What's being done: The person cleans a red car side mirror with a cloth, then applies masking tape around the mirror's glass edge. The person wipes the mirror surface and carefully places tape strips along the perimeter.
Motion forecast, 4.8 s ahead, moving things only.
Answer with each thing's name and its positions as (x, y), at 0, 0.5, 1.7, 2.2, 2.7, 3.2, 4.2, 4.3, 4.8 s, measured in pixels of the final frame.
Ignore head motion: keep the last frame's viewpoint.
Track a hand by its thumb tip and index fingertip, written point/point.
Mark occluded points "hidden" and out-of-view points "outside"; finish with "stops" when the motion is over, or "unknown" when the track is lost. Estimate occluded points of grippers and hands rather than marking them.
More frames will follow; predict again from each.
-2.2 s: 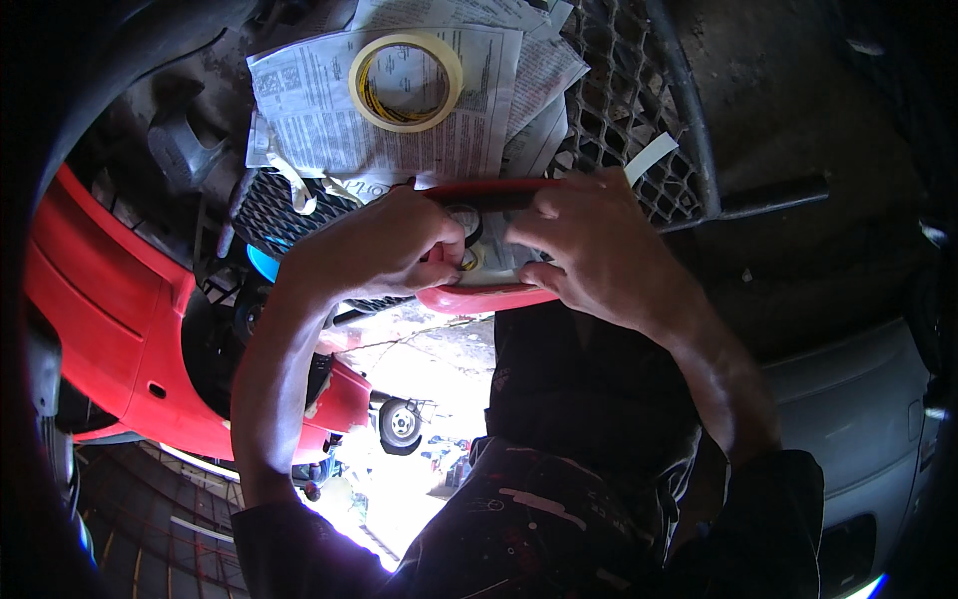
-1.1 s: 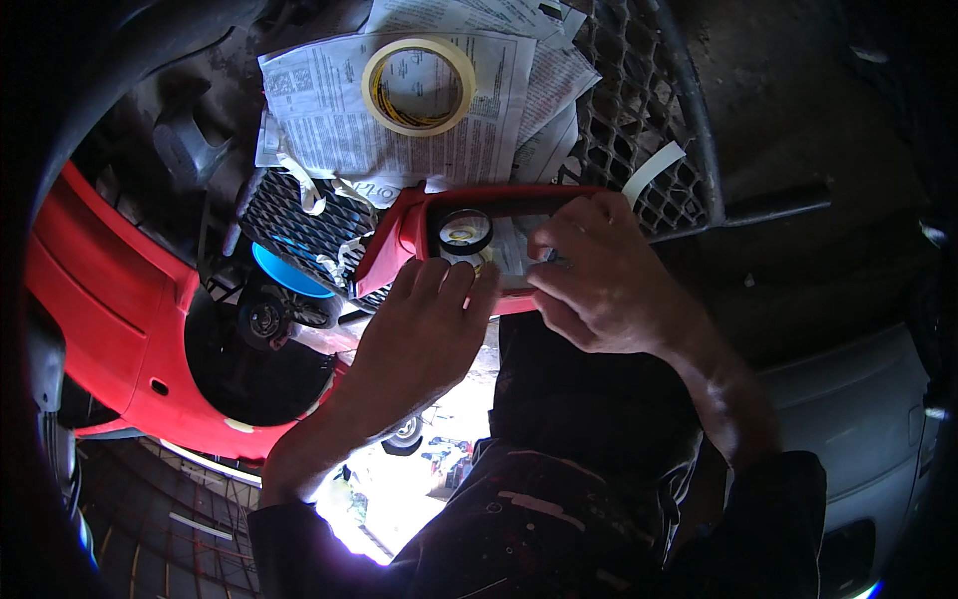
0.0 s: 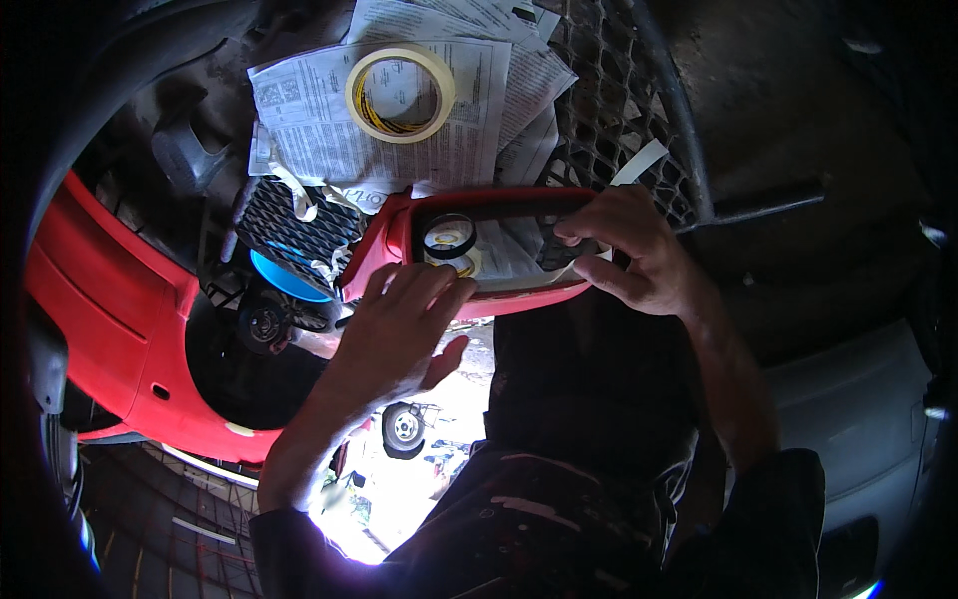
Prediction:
strip of masking tape: (566, 273) (573, 269) (596, 259) (604, 262) (595, 264) stops
left hand: (454, 343)/(466, 283) (468, 286)/(471, 271) (487, 316)/(504, 283) (512, 320)/(507, 264) (523, 278)/(524, 262) (524, 282)/(528, 266) (561, 298)/(574, 269) (553, 305)/(567, 268) (550, 309)/(564, 262)
right hand: (576, 266)/(563, 230) (578, 271)/(559, 241) (616, 242)/(615, 234) (624, 253)/(615, 241) (617, 274)/(614, 255) (608, 267)/(608, 258) (605, 255)/(607, 257) stops

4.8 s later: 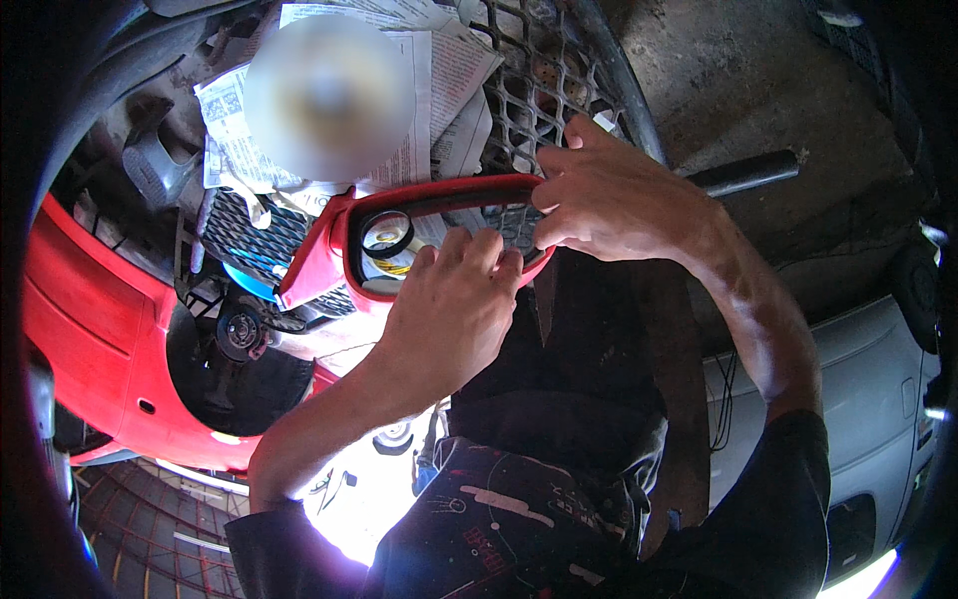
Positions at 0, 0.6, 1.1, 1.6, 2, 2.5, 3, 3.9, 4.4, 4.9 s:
strip of masking tape: (537, 255) (550, 240) (548, 237) (548, 241) (546, 243) (539, 253) (534, 253) stops
left hand: (497, 303)/(508, 253) (497, 293)/(520, 260) (504, 290)/(520, 262) (501, 293)/(523, 254) (514, 270)/(519, 250) (482, 268)/(481, 257) (480, 257)/(468, 256) (481, 240)/(483, 223) (486, 304)/(497, 257) (479, 301)/(476, 253)
right hand: (560, 246)/(556, 242) (564, 230)/(563, 223) (559, 222)/(554, 211) (563, 231)/(558, 223) (560, 232)/(556, 223) (553, 246)/(562, 226) (546, 238)/(551, 224) (540, 237)/(539, 219) stops

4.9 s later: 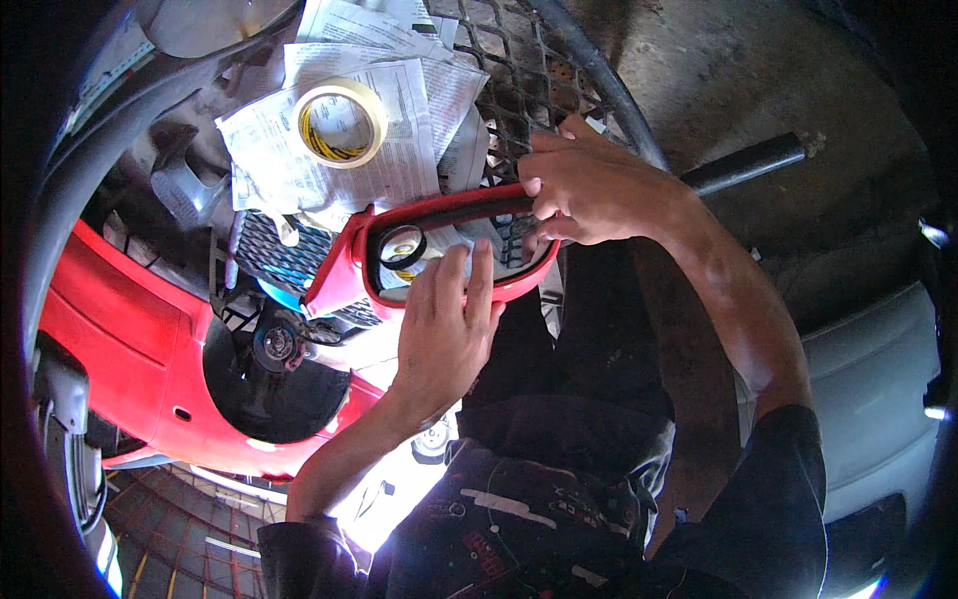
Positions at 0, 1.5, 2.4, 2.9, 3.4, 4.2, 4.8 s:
red car side mirror: (452, 249) (454, 250) (439, 402) (464, 405) (452, 402) (465, 409) (500, 384)
strip of masking tape: (536, 256) (541, 248) (518, 489) (517, 479) (466, 482) (479, 492) (545, 452)
left hand: (492, 307)/(484, 260) (516, 278)/(521, 249) (491, 473)/(491, 473) (502, 452)/(493, 460) (444, 404)/(424, 370) (453, 380)/(444, 362) (449, 382)/(446, 318)
right hand: (547, 240)/(547, 222) (550, 236)/(552, 223) (552, 475)/(550, 467) (541, 497)/(528, 491) (493, 497)/(480, 490) (490, 497)/(474, 478) (477, 340)/(495, 354)

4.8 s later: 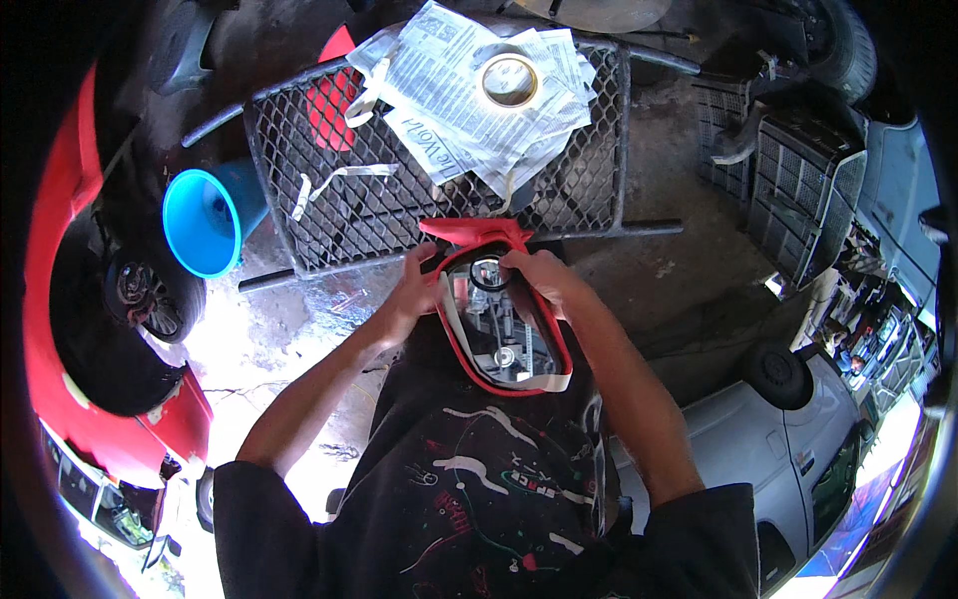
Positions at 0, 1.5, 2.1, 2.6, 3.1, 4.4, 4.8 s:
red car side mirror: (500, 311) (481, 311) (474, 293) (463, 301) (471, 301) (461, 287) (459, 271)
strip of masking tape: (530, 383) (502, 384) (490, 343) (485, 357) (484, 370) (467, 338) (459, 321)
left hand: (462, 294)/(449, 256) (455, 260)/(461, 267) (453, 233)/(456, 241) (447, 337)/(458, 321) (456, 364)/(468, 345) (430, 332)/(429, 323) (419, 315)/(419, 308)
right hand: (504, 261)/(506, 282) (491, 264)/(509, 278) (500, 357)/(504, 319) (502, 384)/(509, 352) (504, 382)/(509, 371) (507, 353)/(506, 334) (495, 328)/(492, 314)

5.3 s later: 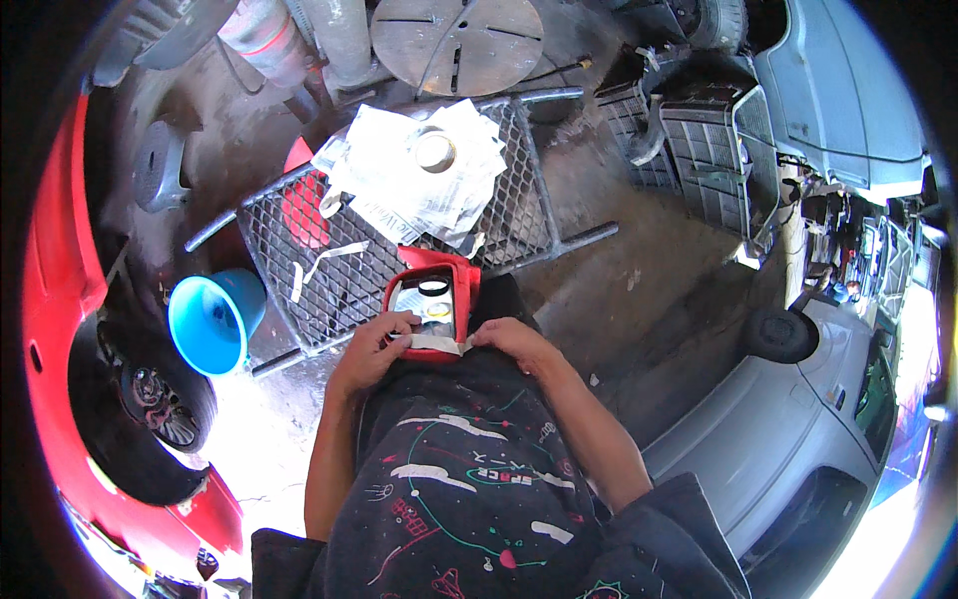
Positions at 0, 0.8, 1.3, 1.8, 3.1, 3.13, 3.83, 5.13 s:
strip of masking tape: (442, 344) (463, 335) (426, 334) (432, 335) (437, 336) (437, 336) (451, 324) (465, 327)
left hand: (407, 341)/(406, 339) (411, 337)/(408, 338) (405, 338)/(414, 329) (416, 337)/(421, 329) (420, 342)/(422, 336) (420, 343)/(422, 336) (423, 344)/(428, 328) (455, 357)/(458, 352)
right hand: (472, 339)/(472, 345) (540, 327)/(547, 323) (441, 336)/(440, 326) (450, 328)/(451, 316) (459, 329)/(443, 330) (459, 329)/(443, 329) (477, 328)/(451, 313) (483, 306)/(463, 309)

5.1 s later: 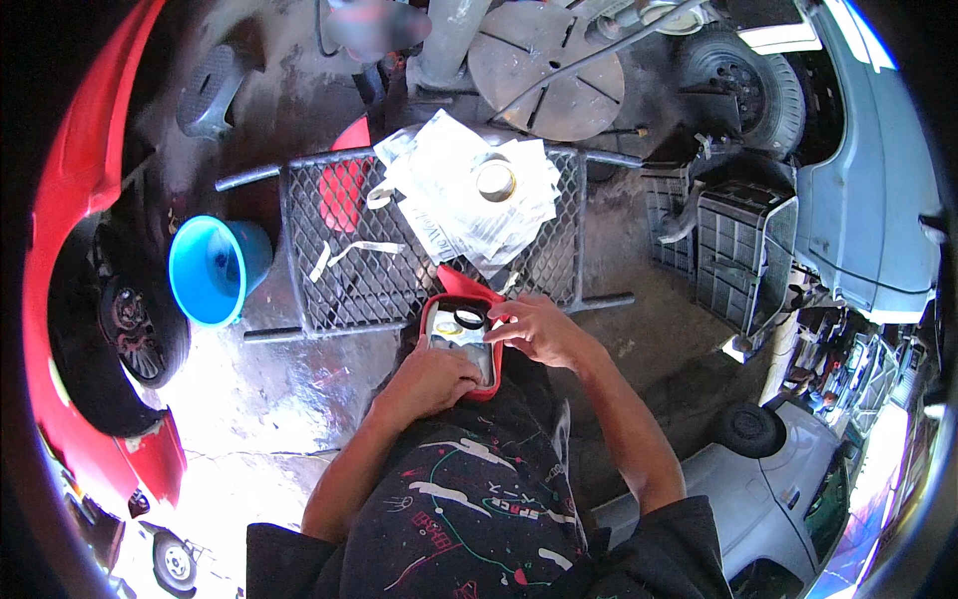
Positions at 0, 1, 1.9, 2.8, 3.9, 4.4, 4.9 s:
strip of masking tape: (488, 359) (486, 373) (486, 372) (485, 368) (480, 361) (476, 368) (469, 378)
left hand: (472, 386)/(475, 381) (471, 406)/(482, 404) (474, 420)/(486, 385) (475, 414)/(484, 384) (481, 420)/(474, 368) (482, 408)/(466, 353) (483, 360)/(464, 343)
right hand: (508, 344)/(490, 342) (505, 344)/(498, 342) (496, 349)/(493, 344) (503, 345)/(487, 349) (503, 340)/(481, 330) (501, 353)/(491, 329) (485, 334)/(490, 326)

